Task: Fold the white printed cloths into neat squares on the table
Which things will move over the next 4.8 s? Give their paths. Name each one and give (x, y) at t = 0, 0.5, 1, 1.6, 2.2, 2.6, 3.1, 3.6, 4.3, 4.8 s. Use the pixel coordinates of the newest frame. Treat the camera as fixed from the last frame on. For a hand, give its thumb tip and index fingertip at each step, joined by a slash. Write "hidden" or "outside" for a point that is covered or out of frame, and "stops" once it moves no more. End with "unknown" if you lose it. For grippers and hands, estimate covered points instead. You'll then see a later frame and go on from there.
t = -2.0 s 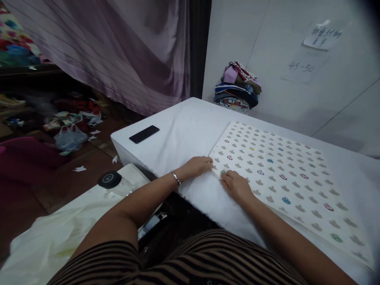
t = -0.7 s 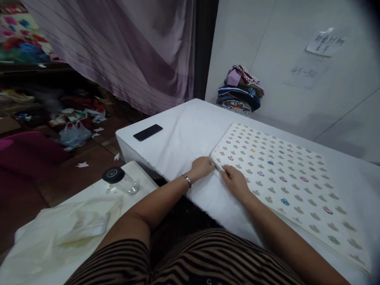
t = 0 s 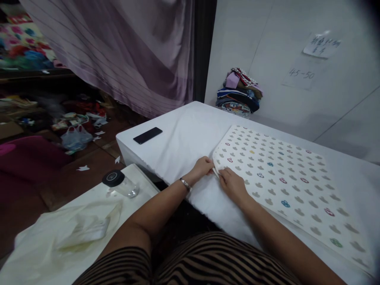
white printed cloth: (279, 174) (279, 174) (279, 175) (278, 175) (277, 175) (278, 175) (269, 166) stops
left hand: (214, 166)/(212, 165) (211, 164)/(207, 167) (212, 166)/(211, 164) (212, 164)/(209, 161) (208, 168)/(209, 163) (209, 167)/(213, 162) (213, 172)/(217, 173) (244, 192)/(244, 193) (245, 190)/(243, 193) (245, 188)/(245, 190)
right hand: (221, 176)/(218, 175) (224, 171)/(221, 171) (223, 171)/(221, 171) (218, 176)/(217, 176) (222, 182)/(220, 179) (222, 182)/(219, 180) (283, 218)/(274, 207) (289, 219)/(280, 211) (297, 216)/(287, 213) (294, 215)/(284, 212)

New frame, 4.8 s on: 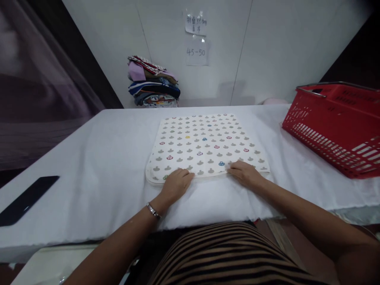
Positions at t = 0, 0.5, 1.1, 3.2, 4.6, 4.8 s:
left hand: (191, 178)/(193, 178) (190, 178)/(192, 179) (189, 180)/(191, 180) (190, 189)/(195, 188) (182, 123)/(180, 120) (180, 122)/(177, 118)
right hand: (231, 172)/(226, 173) (231, 172)/(226, 173) (240, 176)/(231, 173) (236, 170)/(231, 159) unknown

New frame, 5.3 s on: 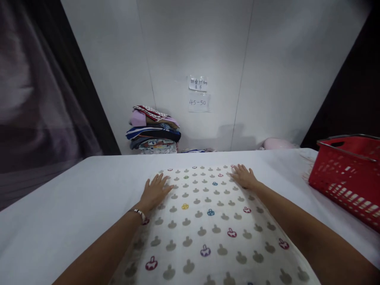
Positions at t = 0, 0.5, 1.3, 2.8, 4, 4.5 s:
white printed cloth: (206, 215) (206, 215) (206, 215) (223, 240) (222, 233) (221, 233)
left hand: (170, 188)/(167, 178) (191, 180)/(187, 172) (176, 207)/(174, 192) outside outside outside
right hand: (231, 175)/(233, 168) (216, 174)/(217, 168) (225, 201)/(222, 187) outside outside outside

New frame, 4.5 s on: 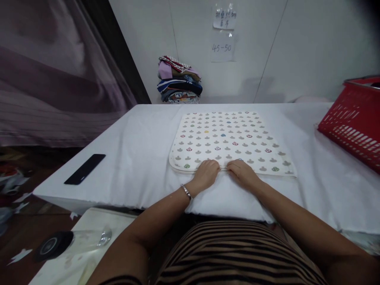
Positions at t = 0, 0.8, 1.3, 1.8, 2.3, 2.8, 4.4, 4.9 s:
left hand: (219, 169)/(218, 171) (219, 171)/(218, 171) (219, 170)/(217, 170) (216, 168)/(219, 170) (217, 168)/(219, 169) (216, 168)/(219, 170) (213, 174)/(216, 174) (182, 174)/(186, 173)
right hand: (229, 170)/(226, 171) (230, 169)/(227, 170) (229, 170)/(227, 171) (232, 171)/(226, 169) (302, 173)/(294, 171) (292, 169)/(295, 175) (282, 171)/(279, 164) unknown

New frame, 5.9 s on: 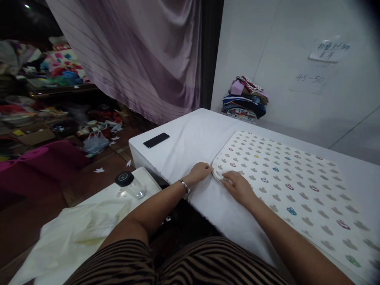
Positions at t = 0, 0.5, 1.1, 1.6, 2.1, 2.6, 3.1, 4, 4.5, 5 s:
left hand: (212, 169)/(210, 173) (211, 172)/(211, 173) (219, 170)/(220, 175) (219, 168)/(219, 172) (220, 169)/(219, 172) (219, 169)/(219, 172) (219, 170)/(217, 171) (218, 167)/(215, 171) (212, 171)/(209, 172) (214, 168)/(212, 168)
right hand: (224, 181)/(221, 178) (218, 180)/(217, 177) (221, 176)/(218, 169) (220, 170)/(218, 173) (222, 169)/(219, 173) (218, 172)/(218, 174) (221, 171)/(219, 174) (216, 177)/(215, 175) (228, 187)/(224, 189) unknown

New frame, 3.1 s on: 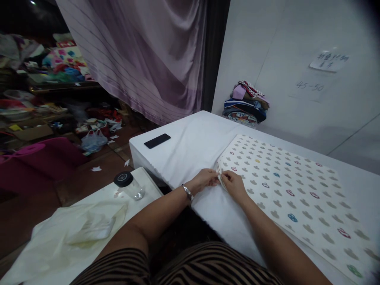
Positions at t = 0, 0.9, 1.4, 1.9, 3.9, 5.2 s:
white printed cloth: (283, 183) (285, 183) (284, 184) (280, 179) (281, 193) (270, 179)
left hand: (221, 173)/(218, 175) (220, 171)/(217, 175) (213, 174)/(210, 176) (216, 172)/(213, 172) (212, 161)/(215, 165) (237, 139)/(236, 140)
right hand: (223, 174)/(220, 177) (217, 181)/(216, 178) (230, 192)/(225, 193) unknown

